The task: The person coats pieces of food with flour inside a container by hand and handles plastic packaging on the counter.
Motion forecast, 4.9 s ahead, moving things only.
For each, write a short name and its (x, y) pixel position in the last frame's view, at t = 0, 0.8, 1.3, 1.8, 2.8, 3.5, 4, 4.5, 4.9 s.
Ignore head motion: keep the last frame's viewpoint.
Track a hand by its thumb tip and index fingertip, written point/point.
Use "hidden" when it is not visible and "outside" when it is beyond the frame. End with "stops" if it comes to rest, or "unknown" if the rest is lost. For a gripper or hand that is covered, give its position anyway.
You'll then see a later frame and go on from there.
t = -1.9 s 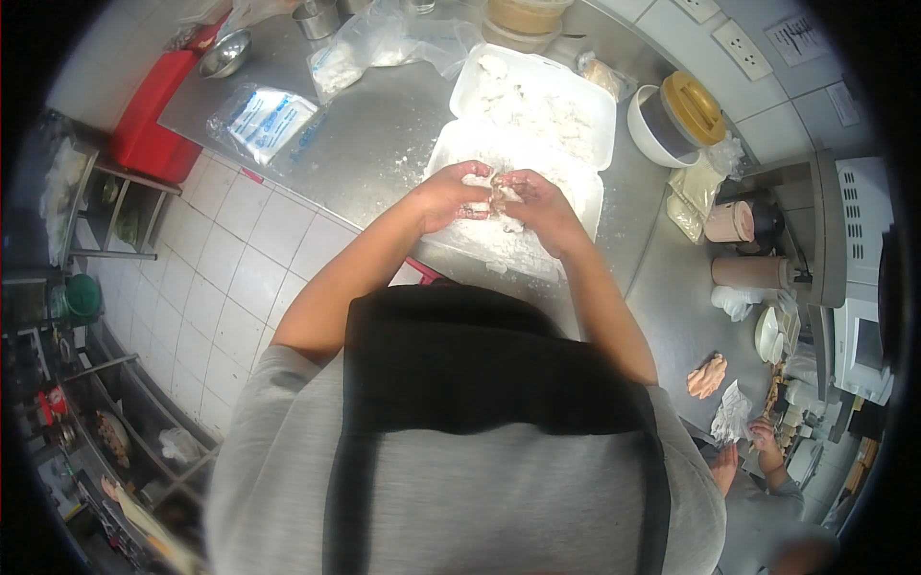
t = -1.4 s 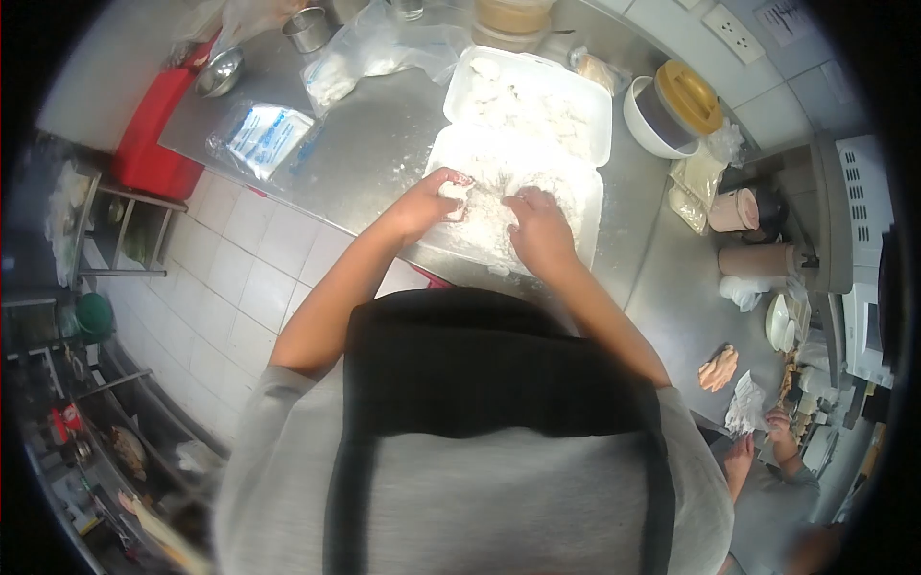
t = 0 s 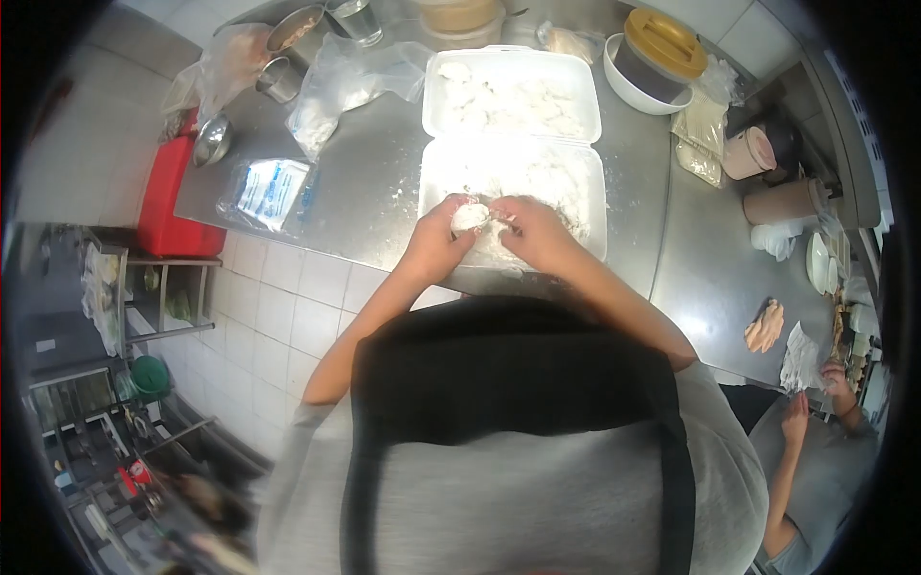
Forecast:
pink raw chicken pieces: (764, 326) (764, 326) (764, 326) (764, 326) (764, 326) (764, 326) (766, 323) (685, 280) (663, 282)
left hand: (476, 234)/(471, 208) (461, 219)/(458, 195) (465, 227)/(468, 207) (477, 243)/(489, 234) (416, 224)/(441, 201) (708, 389)/(750, 400) (767, 336)/(773, 339) (728, 298)/(721, 288) (602, 350)/(609, 346)
right hand: (509, 235)/(498, 211) (521, 228)/(516, 203) (507, 233)/(509, 218) (522, 226)/(524, 221) (584, 287)/(593, 271) (481, 521)/(471, 521) (467, 503)/(459, 503) (554, 513)/(549, 514) (572, 491)/(573, 482)

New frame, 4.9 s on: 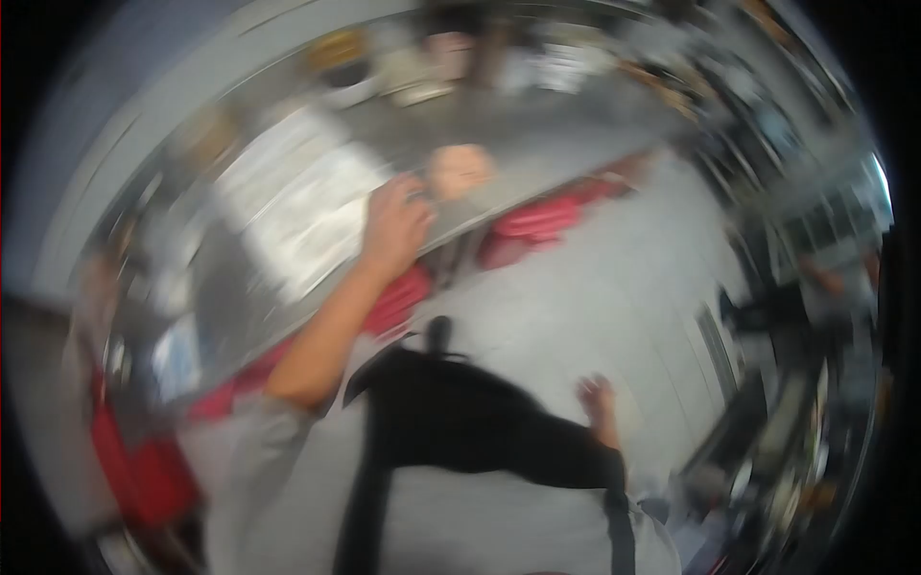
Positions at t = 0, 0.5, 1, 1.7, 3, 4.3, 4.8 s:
clear plastic packet with blue print: (177, 359) (177, 359) (176, 368) (177, 358) (149, 371) (152, 355) (152, 355)
left hand: (428, 220)/(426, 210) (137, 406)/(136, 407) (169, 401)/(168, 384) (168, 379)/(161, 375) (158, 400)/(160, 397) (183, 388)/(174, 381) (230, 252)/(230, 244)
right hand: (600, 376)/(595, 373) (543, 329)/(547, 324) (298, 401)/(305, 389) (179, 414)/(183, 405) (230, 280)/(226, 268) (282, 237)/(268, 221) (285, 234)/(268, 223)

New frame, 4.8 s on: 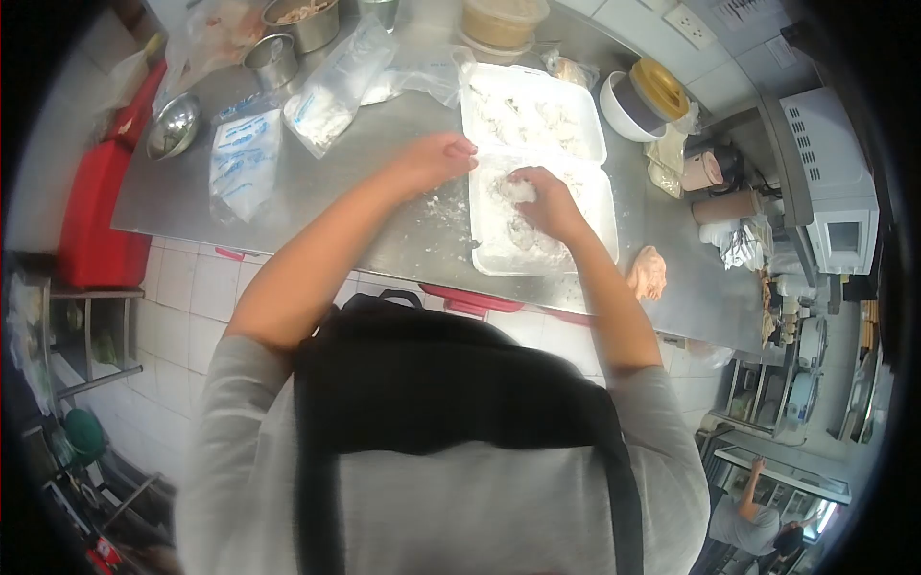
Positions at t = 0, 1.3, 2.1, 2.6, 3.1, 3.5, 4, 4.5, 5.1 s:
flour-coated food piece: (520, 191) (538, 171) (539, 172) (539, 175) (541, 177) (537, 179) (538, 181) (535, 187) (533, 187)
left hand: (476, 167)/(472, 154) (528, 170)/(526, 156) (523, 174)/(527, 158) (525, 180)/(529, 162) (524, 179)/(529, 164) (522, 178)/(524, 163) (518, 182)/(522, 164) (519, 186)/(522, 169) (518, 197)/(521, 176)
right hand: (525, 201)/(519, 174) (533, 188)/(535, 156) (529, 186)/(533, 160) (530, 191)/(533, 162) (533, 188)/(534, 164) (532, 189)/(529, 165) (525, 194)/(530, 168) stops

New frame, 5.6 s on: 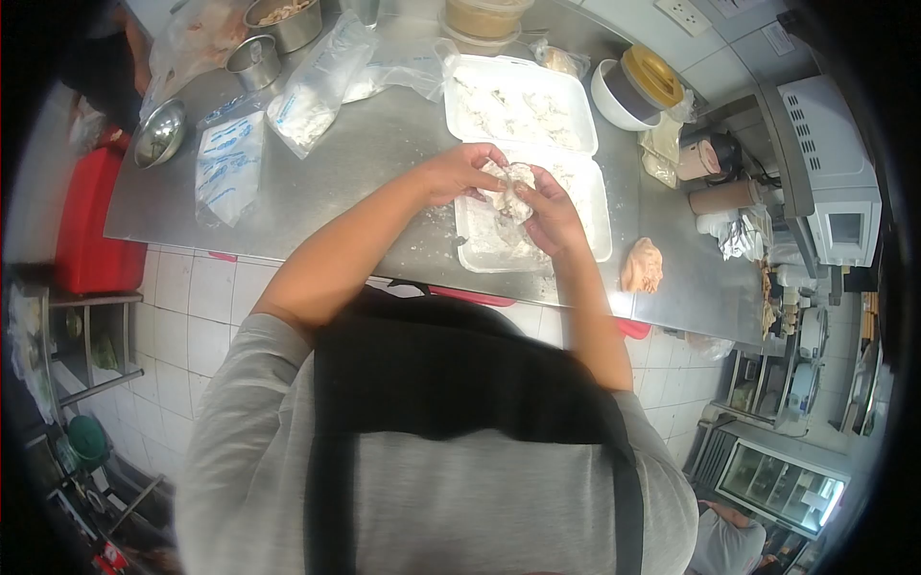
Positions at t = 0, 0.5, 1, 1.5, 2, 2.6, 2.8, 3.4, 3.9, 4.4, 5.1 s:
flour-coated food piece: (520, 183) (522, 185) (527, 183) (526, 185) (525, 182) (518, 182) (526, 169) (582, 211) (592, 229) (597, 225) (584, 252)
flour-coated food piece: hidden hidden (498, 184) (497, 185) (495, 172) (500, 180) (503, 183) (514, 193) (534, 90) hidden hidden
left hand: (504, 185)/(505, 169) (507, 184)/(508, 171) (511, 179)/(511, 170) (510, 187)/(512, 175) (497, 190)/(501, 171) (496, 198)/(508, 175) (497, 192)/(504, 174) (500, 200)/(519, 184) (520, 81)/(543, 82) (507, 205)/(534, 185) (492, 219)/(527, 211)
right hand: (516, 189)/(515, 167) (517, 191)/(517, 169) (520, 188)/(521, 168) (517, 198)/(521, 173) (511, 198)/(514, 171) (520, 189)/(513, 169) (527, 179)/(526, 157) (580, 215)/(581, 198) (590, 236)/(596, 220) (596, 230)/(601, 214) (587, 259)/(592, 240)

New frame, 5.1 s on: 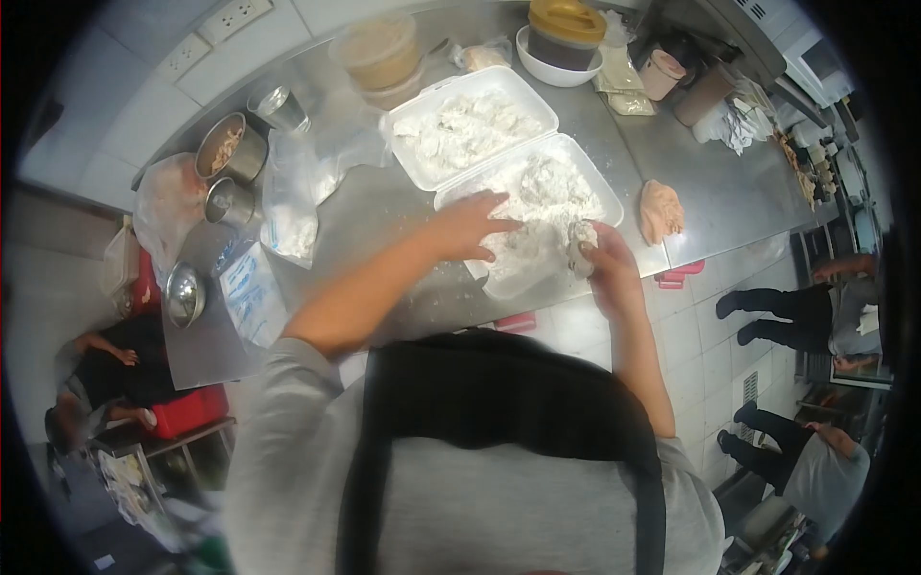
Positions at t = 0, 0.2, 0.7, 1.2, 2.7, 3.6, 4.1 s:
flour-coated food piece: (512, 247) (490, 228) (454, 115) (458, 134) hidden hidden hidden
flour-coated food piece: (583, 240) (586, 237) (591, 223) (592, 214) (483, 204) (489, 213) (491, 212)
left hand: (490, 247)/(516, 225) (478, 242)/(493, 233) (444, 125)/(457, 112) (448, 139)/(458, 120) (489, 227)/(482, 198) (486, 230)/(490, 198) (483, 222)/(484, 203)
right hand: (587, 247)/(586, 223) (590, 245)/(589, 222) (589, 229)/(591, 208) (591, 220)/(593, 200) (491, 213)/(488, 191) (499, 225)/(493, 189) (494, 234)/(488, 193)

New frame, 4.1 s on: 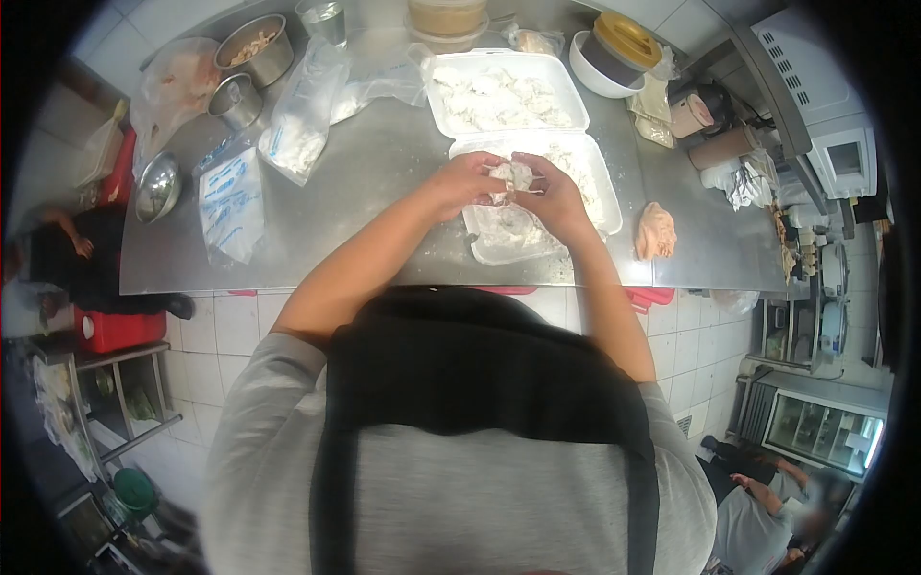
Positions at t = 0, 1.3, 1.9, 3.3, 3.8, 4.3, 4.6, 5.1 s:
left hand: (504, 184)/(507, 168) (505, 184)/(505, 162) (505, 182)/(505, 162) (506, 187)/(509, 166) (505, 183)/(508, 168) (491, 207)/(504, 164) (499, 191)/(513, 167) (502, 162)/(502, 161)
right hand: (513, 197)/(517, 158) (512, 191)/(515, 157) (515, 188)/(518, 158) (520, 179)/(518, 165) (516, 185)/(515, 166) (520, 183)/(522, 162) (521, 192)/(519, 159) (510, 187)/(511, 165)

